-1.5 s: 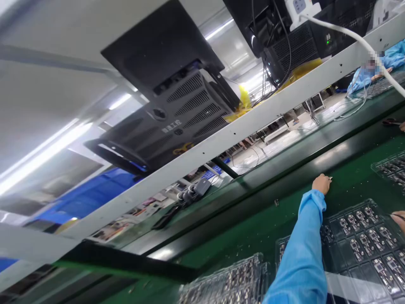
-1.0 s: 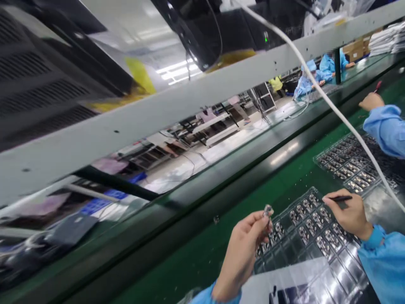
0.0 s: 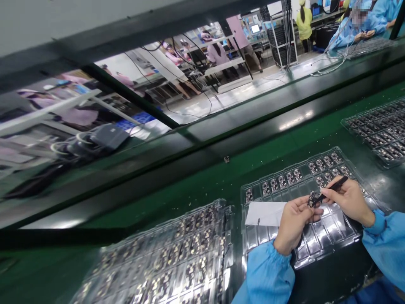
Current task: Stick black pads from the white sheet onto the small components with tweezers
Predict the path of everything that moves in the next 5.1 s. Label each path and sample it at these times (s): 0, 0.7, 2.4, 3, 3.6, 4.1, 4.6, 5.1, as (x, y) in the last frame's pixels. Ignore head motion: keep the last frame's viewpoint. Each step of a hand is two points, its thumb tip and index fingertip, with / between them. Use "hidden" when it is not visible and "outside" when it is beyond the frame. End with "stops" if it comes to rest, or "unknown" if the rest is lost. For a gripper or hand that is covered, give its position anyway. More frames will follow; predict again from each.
black tweezers: (333, 188) (332, 191) hidden hidden hidden hidden (380, 229) (344, 232)
white sheet with black pads: (272, 215) (272, 215) (272, 215) (297, 219) (303, 268) (301, 270) (298, 271) (295, 273)
partly filled clear plastic tray: (301, 211) (301, 211) (304, 210) (302, 202) (290, 203) (294, 202) stops
small metallic component: (313, 200) (313, 199) (225, 161) stops
left hand: (320, 209)/(319, 198) (318, 205)/(318, 200) (279, 288)/(281, 271) (272, 279)/(275, 270) (266, 261)/(269, 252) unknown
right hand: (320, 192)/(326, 191) (320, 194)/(323, 195) (333, 264)/(313, 266) (307, 259)/(299, 244) (324, 297)/(319, 288) unknown

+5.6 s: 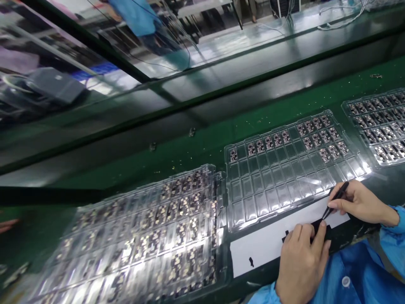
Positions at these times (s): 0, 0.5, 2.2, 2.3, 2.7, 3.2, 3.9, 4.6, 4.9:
black tweezers: (336, 199) (335, 200) (354, 166) (354, 156) (365, 139) (373, 137) (333, 160) stops
small metallic component: hidden hidden hidden hidden (301, 150) (290, 152) (303, 173) stops
right hand: (327, 204)/(329, 203) (326, 208)/(329, 205) (347, 165)/(346, 169) (348, 155)/(347, 158) (364, 134)/(357, 140) (372, 132)/(362, 139) (324, 157)/(323, 161) stops

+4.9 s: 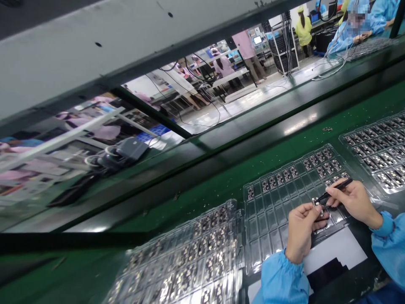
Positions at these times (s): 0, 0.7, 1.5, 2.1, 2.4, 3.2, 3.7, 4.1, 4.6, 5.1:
black tweezers: (335, 189) (343, 187) (340, 184) hidden hidden (351, 233) (347, 232) (347, 233) (347, 233) (349, 225)
small metallic component: (317, 203) (316, 206) (246, 167) stops
small metallic component: hidden hidden hidden (303, 128) (302, 113) hidden hidden hidden hidden (345, 288)
left hand: (323, 205)/(320, 208) (317, 204)/(320, 209) (286, 145)/(284, 144) (301, 132)/(303, 134) (305, 118)/(302, 119) (344, 300)/(347, 296) (343, 299)/(346, 297) (343, 297)/(346, 298) (343, 298)/(345, 299) (336, 289)/(342, 286)
right hand: (326, 189)/(328, 192) (333, 189)/(331, 189) (336, 184)/(332, 179) unknown

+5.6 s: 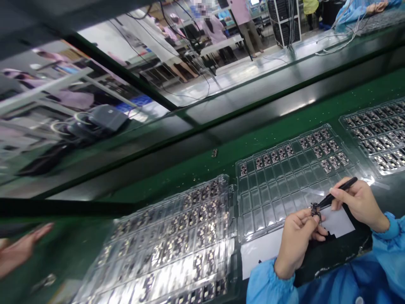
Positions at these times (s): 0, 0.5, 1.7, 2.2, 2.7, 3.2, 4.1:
black tweezers: (337, 193) (337, 197) (339, 204) (342, 199) (345, 193) (347, 214) (345, 213)
small metallic component: (315, 209) (315, 209) (313, 211) (237, 156) (189, 150) stops
left hand: (323, 214)/(325, 215) (324, 217)/(323, 209) (323, 218)/(321, 217) (254, 155)/(257, 159) (220, 155)/(216, 151) (335, 262)/(337, 244) (334, 260)/(337, 240)
right hand: (330, 191)/(331, 193) (329, 197)/(333, 201) (331, 207)/(329, 208) unknown

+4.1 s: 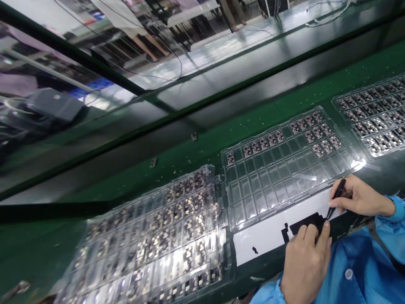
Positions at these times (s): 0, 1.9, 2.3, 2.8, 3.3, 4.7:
black tweezers: (337, 198) (352, 170) (333, 167) (330, 168) (330, 168) (325, 175)
small metallic component: hidden (298, 177) (302, 181) (303, 182) (304, 184) (212, 131)
left hand: (325, 241)/(328, 222) (311, 180)/(306, 173) (313, 184)/(307, 180) (314, 186)/(311, 182) (312, 183)/(311, 184) (188, 175)/(183, 170)
right hand: (328, 209)/(333, 202) (355, 165)/(351, 168) (327, 166)/(327, 169) (321, 165)/(321, 169) (322, 167)/(322, 170) (332, 175)/(329, 174)

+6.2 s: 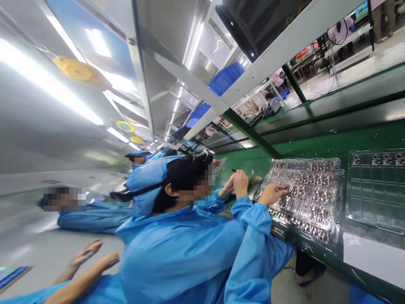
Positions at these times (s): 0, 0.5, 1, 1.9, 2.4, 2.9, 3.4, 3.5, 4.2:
small metallic component: (280, 188) (280, 189) (358, 200) outside outside outside outside outside outside
left hand: (281, 178)/(279, 177) (279, 181)/(282, 179) (369, 207)/(368, 204) outside outside outside outside outside outside

